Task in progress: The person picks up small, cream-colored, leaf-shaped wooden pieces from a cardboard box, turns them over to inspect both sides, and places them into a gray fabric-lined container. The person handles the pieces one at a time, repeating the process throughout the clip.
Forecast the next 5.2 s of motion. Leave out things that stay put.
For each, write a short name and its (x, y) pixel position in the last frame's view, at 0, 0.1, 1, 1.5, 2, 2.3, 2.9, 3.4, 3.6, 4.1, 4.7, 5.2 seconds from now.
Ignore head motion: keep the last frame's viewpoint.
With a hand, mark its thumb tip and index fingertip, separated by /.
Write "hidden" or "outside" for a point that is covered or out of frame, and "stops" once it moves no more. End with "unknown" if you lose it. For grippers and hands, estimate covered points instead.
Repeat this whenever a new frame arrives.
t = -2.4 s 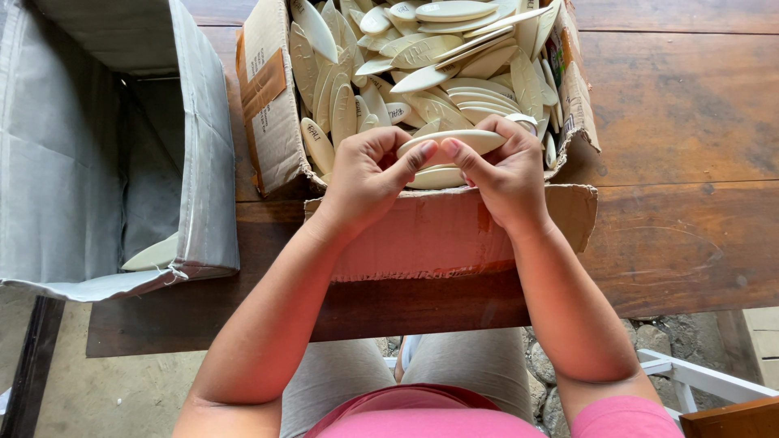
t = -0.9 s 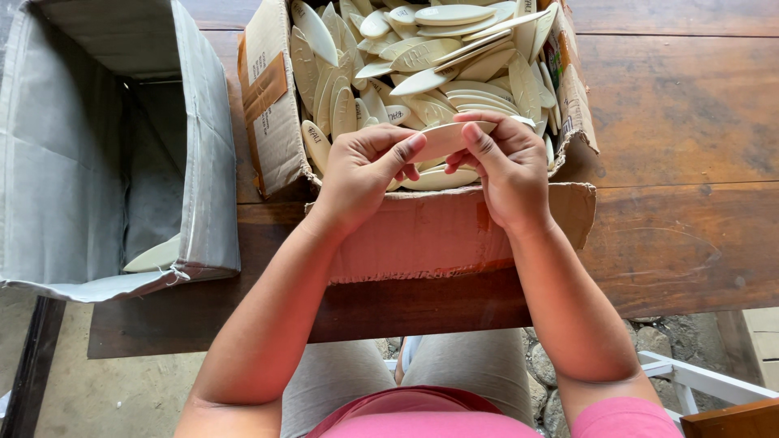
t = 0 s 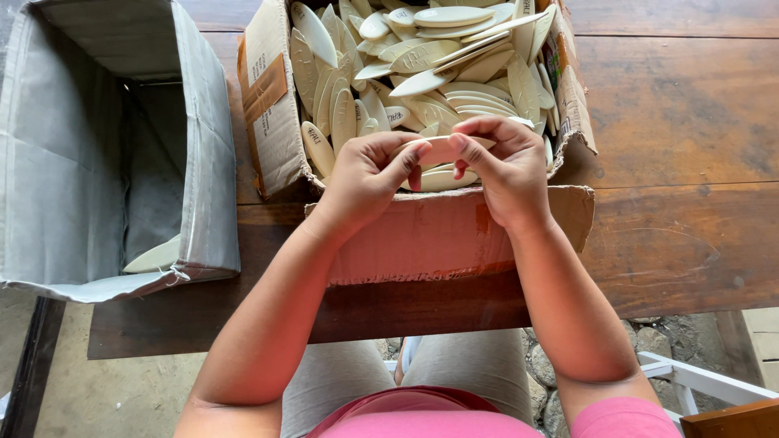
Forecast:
cream leaf-shaped wooden piece: (443, 150) (442, 150) (432, 140) (440, 145) (429, 134) (425, 131) (432, 135) (432, 139) (434, 141) (438, 141) (434, 135) (433, 135)
left hand: (420, 141)/(437, 142) (422, 145)/(439, 141) (406, 129)/(428, 139) (408, 130)/(428, 150) (396, 122)/(418, 141) (392, 120)/(415, 133) (401, 124)/(411, 154) (400, 124)/(408, 157) (405, 129)/(412, 159) (411, 133)/(420, 165) (405, 127)/(415, 158) (403, 128)/(421, 148)
right hand: (464, 135)/(461, 131) (454, 141)/(457, 134) (474, 128)/(458, 123) (509, 112)/(464, 124) (486, 123)/(466, 112) (477, 136)/(463, 108) (481, 134)/(467, 113) (480, 136)/(466, 118) (485, 129)/(470, 121) (497, 116)/(473, 120) (477, 136)/(466, 112) (477, 139)/(467, 114)

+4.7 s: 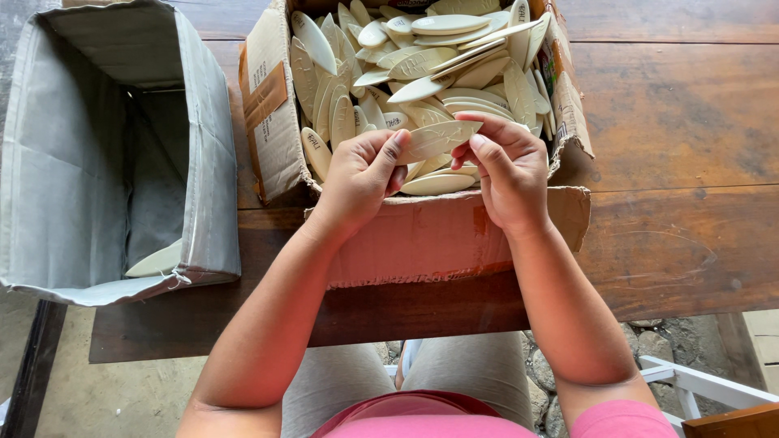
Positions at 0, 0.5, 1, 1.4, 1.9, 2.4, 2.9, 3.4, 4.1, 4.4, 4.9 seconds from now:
cream leaf-shaped wooden piece: (432, 140) (431, 140) (435, 141) (437, 144) (438, 147) (432, 145) (431, 148) (432, 151) (434, 154) (437, 155) (375, 113)
left hand: (404, 132)/(413, 163) (402, 133)/(419, 153) (406, 135)/(422, 158) (408, 136)/(421, 159) (411, 139)/(422, 168) (396, 139)/(417, 168) (405, 148)/(422, 161) (400, 148)/(418, 164) (407, 150)/(424, 169) (415, 160)/(416, 183) (343, 138)/(364, 131)
right hand: (474, 141)/(463, 117) (474, 144)/(464, 119) (476, 143)/(465, 121) (478, 138)/(466, 122) (470, 139)/(462, 124) (477, 126)/(465, 119) (468, 130)/(460, 123) (469, 130)/(461, 124) (468, 131)/(460, 126) (470, 131)/(461, 126) (504, 115)/(477, 100)

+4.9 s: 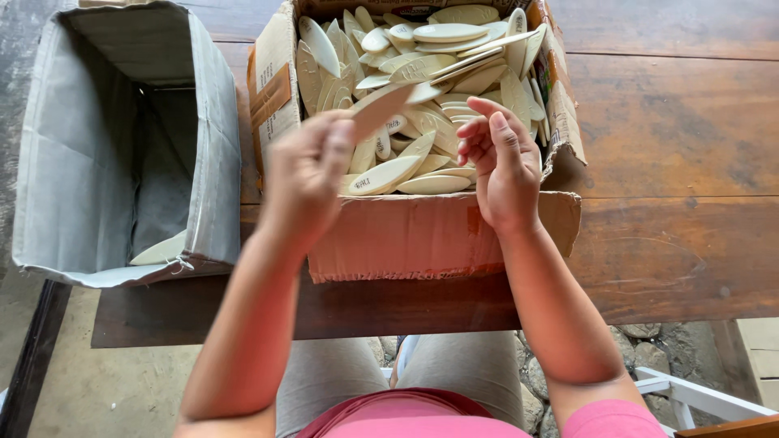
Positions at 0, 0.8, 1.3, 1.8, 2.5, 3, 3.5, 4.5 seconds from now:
cream leaf-shaped wooden piece: (372, 113) hidden hidden hidden (183, 213) stops
cream leaf-shaped wooden piece: (364, 152) (364, 152) (368, 144) (425, 129) (435, 139) (432, 137) (428, 140) (440, 148)
left hand: (342, 136)/(362, 130) (264, 142)/(267, 133) (376, 144)/(379, 119) (404, 135)/(392, 110) (397, 141)/(394, 127) (395, 137)/(392, 128) (387, 136)/(388, 135) (397, 142)/(400, 133)
right hand: (496, 119)/(471, 104) (502, 116)/(474, 109) (501, 117)/(474, 108) (438, 149)/(433, 134) (455, 148)/(446, 151) (452, 146)/(441, 141) (451, 148)/(441, 148) (461, 155)/(449, 155)

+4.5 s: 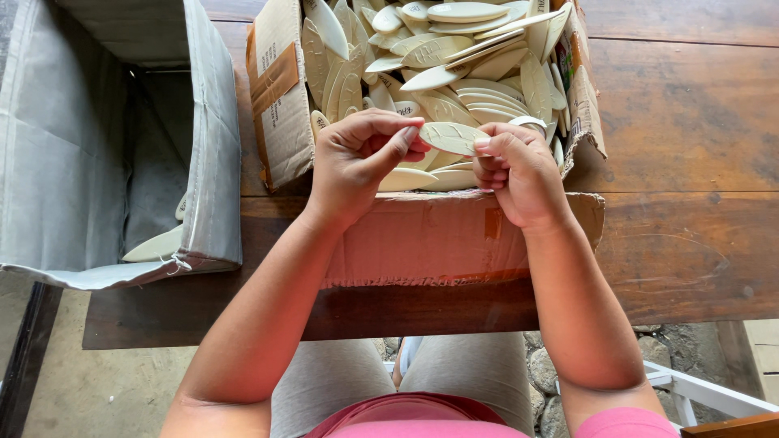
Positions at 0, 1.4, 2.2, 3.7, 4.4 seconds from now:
cream leaf-shaped wooden piece: (460, 139) (446, 144) (459, 152) (449, 152) (439, 128)
left hand: (415, 131)/(418, 122) (411, 134)/(428, 163) (434, 151)/(418, 185) (416, 149)/(409, 182) (403, 126)/(411, 160)
right hand: (481, 147)/(468, 147) (465, 143)/(455, 149) (458, 145)/(469, 154) (458, 161)/(457, 152) (497, 128)/(468, 110)

